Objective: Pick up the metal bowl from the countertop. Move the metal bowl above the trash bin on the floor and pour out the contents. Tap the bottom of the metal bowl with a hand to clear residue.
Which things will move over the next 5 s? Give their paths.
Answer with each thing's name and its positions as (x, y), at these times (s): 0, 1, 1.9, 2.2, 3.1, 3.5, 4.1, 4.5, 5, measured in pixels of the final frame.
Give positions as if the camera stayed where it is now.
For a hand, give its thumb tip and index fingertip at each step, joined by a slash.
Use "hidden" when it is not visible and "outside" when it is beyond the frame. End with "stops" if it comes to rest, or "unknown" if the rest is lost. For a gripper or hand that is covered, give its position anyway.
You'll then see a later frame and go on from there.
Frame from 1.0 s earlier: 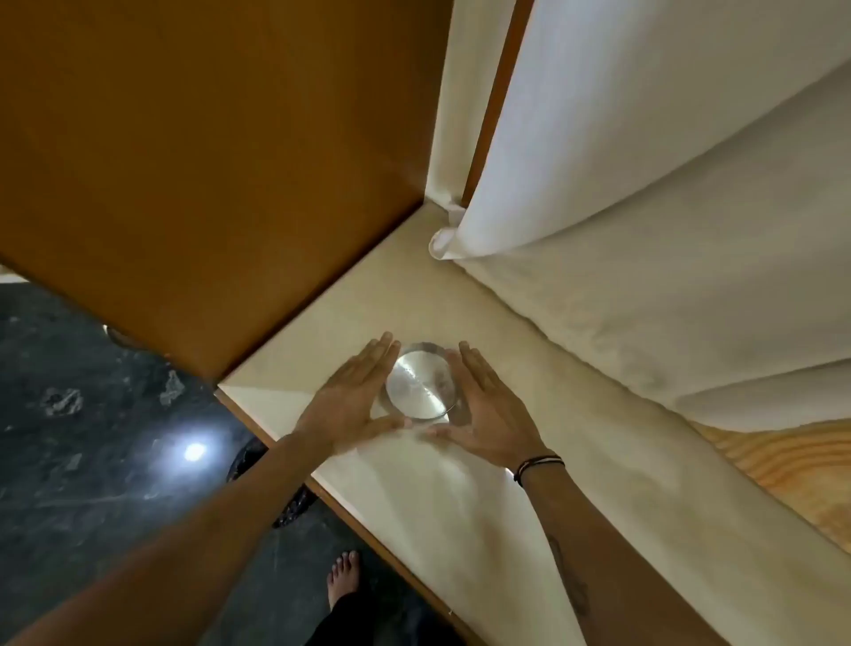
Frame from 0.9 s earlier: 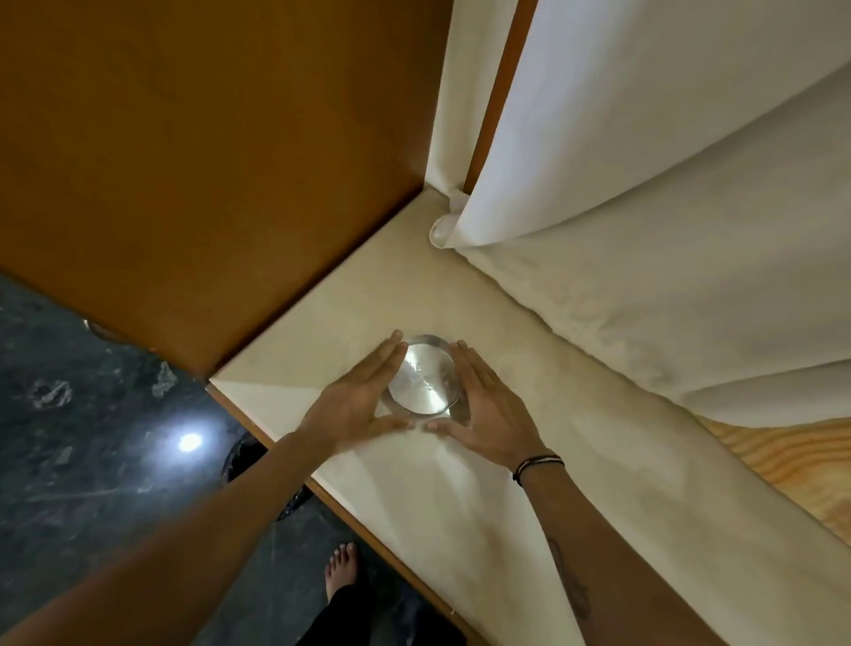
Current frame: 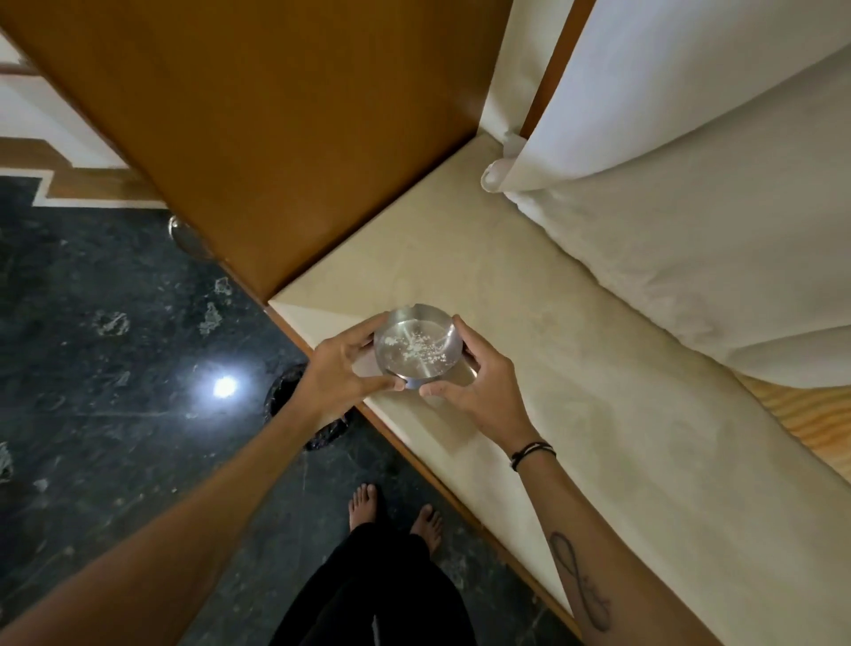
round metal bowl: (418, 346) (269, 422) (300, 397) (300, 400) (309, 399) (305, 403) (299, 408) stops
left hand: (403, 392)/(396, 317) (248, 443)/(251, 407) (290, 380)/(297, 389) (288, 383)/(302, 390) (290, 386)/(308, 394) (287, 387)/(306, 393) (280, 391)/(301, 396) (279, 391)/(297, 395) (287, 400)/(295, 403)
right hand: (419, 391)/(452, 320) (268, 431)/(299, 408) (305, 414)/(309, 376) (298, 433)/(299, 389) (299, 443)/(292, 395) (295, 450)/(294, 401) (296, 439)/(302, 393) (318, 389)/(317, 412) (296, 403)/(307, 402)

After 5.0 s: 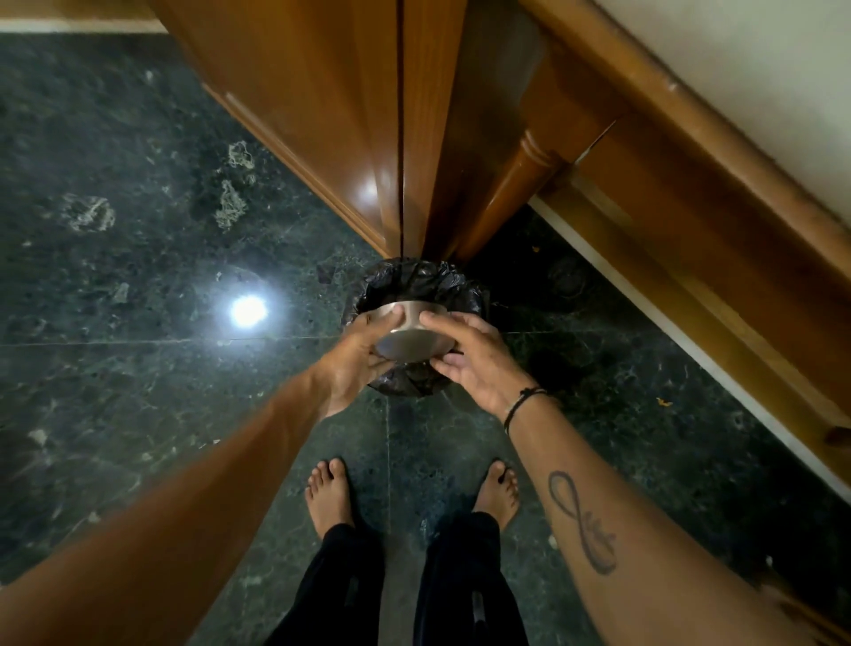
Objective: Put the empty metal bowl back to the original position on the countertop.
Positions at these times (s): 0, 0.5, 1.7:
round metal bowl: (412, 330) (401, 328) outside
left hand: (406, 314)/(406, 321) (373, 452)/(374, 284) outside
right hand: (420, 321)/(431, 319) (368, 477)/(461, 269) outside

